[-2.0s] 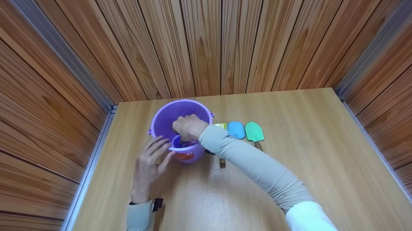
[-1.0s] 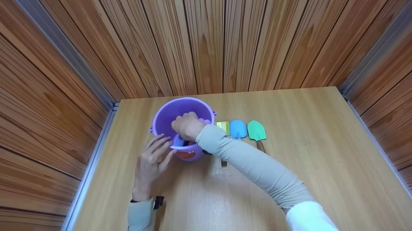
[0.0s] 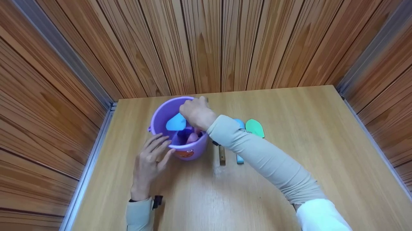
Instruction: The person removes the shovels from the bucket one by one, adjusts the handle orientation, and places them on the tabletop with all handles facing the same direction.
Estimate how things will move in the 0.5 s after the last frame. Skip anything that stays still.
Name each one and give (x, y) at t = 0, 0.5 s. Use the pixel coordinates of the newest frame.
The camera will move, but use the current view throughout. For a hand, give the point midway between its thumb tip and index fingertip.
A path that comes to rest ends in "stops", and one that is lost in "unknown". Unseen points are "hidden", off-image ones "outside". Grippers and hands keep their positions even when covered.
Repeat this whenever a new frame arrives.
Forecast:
light blue pointed shovel: (182, 119) (189, 110)

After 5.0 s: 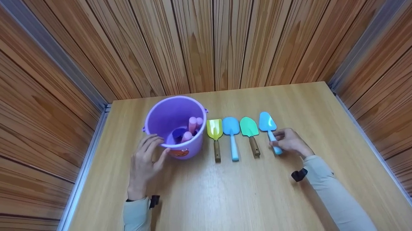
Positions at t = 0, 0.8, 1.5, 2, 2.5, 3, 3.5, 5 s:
light blue pointed shovel: (270, 132) (269, 129) (263, 127) stops
right hand: (274, 139) (275, 140) (271, 130) (241, 104) (207, 97) (181, 110) (184, 126) (190, 119)

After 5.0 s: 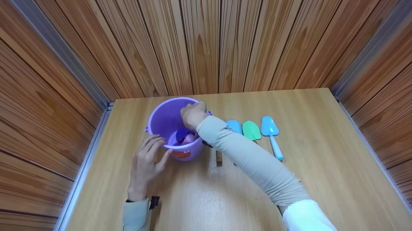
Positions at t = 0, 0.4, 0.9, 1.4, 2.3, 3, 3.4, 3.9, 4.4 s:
purple shovel with pink handle: (191, 130) (190, 128) (191, 125) (193, 112) (203, 105) (217, 103) (224, 106) (236, 111) (247, 118)
right hand: (194, 121) (195, 119) (198, 115) (203, 110) (213, 113) (229, 112) (235, 117) (244, 122) (255, 127)

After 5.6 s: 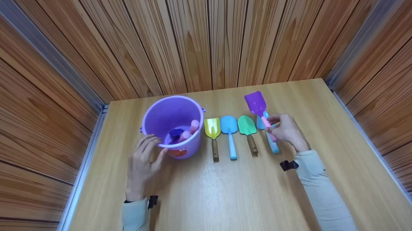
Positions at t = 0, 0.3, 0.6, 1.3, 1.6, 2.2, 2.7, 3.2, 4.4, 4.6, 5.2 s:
purple shovel with pink handle: (261, 116) (266, 117) (270, 120) (277, 123) (279, 125) (284, 128) stops
purple shovel with pink handle: (194, 128) (194, 128) (194, 128) (194, 128) (194, 128) (194, 128) (194, 128) (194, 128) (194, 128) (194, 128) (188, 134)
right hand: (270, 125) (273, 126) (277, 128) (283, 131) (286, 132) (291, 135) (291, 136) (278, 121) (189, 107) (182, 113) (186, 135)

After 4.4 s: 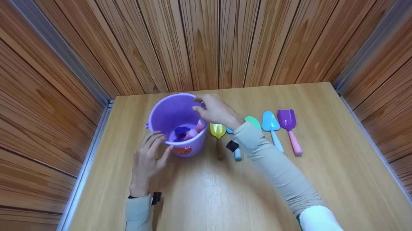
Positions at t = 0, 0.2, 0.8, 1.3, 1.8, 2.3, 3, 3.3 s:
purple shovel with pink handle: (200, 128) (200, 128) (194, 132) (194, 131) (192, 128) (194, 120) (199, 112) (204, 109)
right hand: (196, 105) (189, 111) (192, 133) (192, 131) (195, 119) (203, 119) (204, 111) (210, 110)

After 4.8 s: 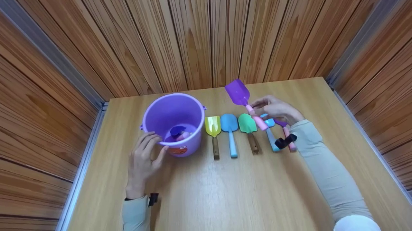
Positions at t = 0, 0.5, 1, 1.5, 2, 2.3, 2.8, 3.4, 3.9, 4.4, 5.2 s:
purple shovel with pink handle: (247, 106) (264, 109) (279, 112) (292, 115) (298, 118) (302, 120) (305, 122) (305, 124) stops
right hand: (253, 111) (269, 113) (285, 114) (298, 116) (304, 119) (308, 122) (311, 125) (312, 127) (315, 132) (297, 113) (233, 94)

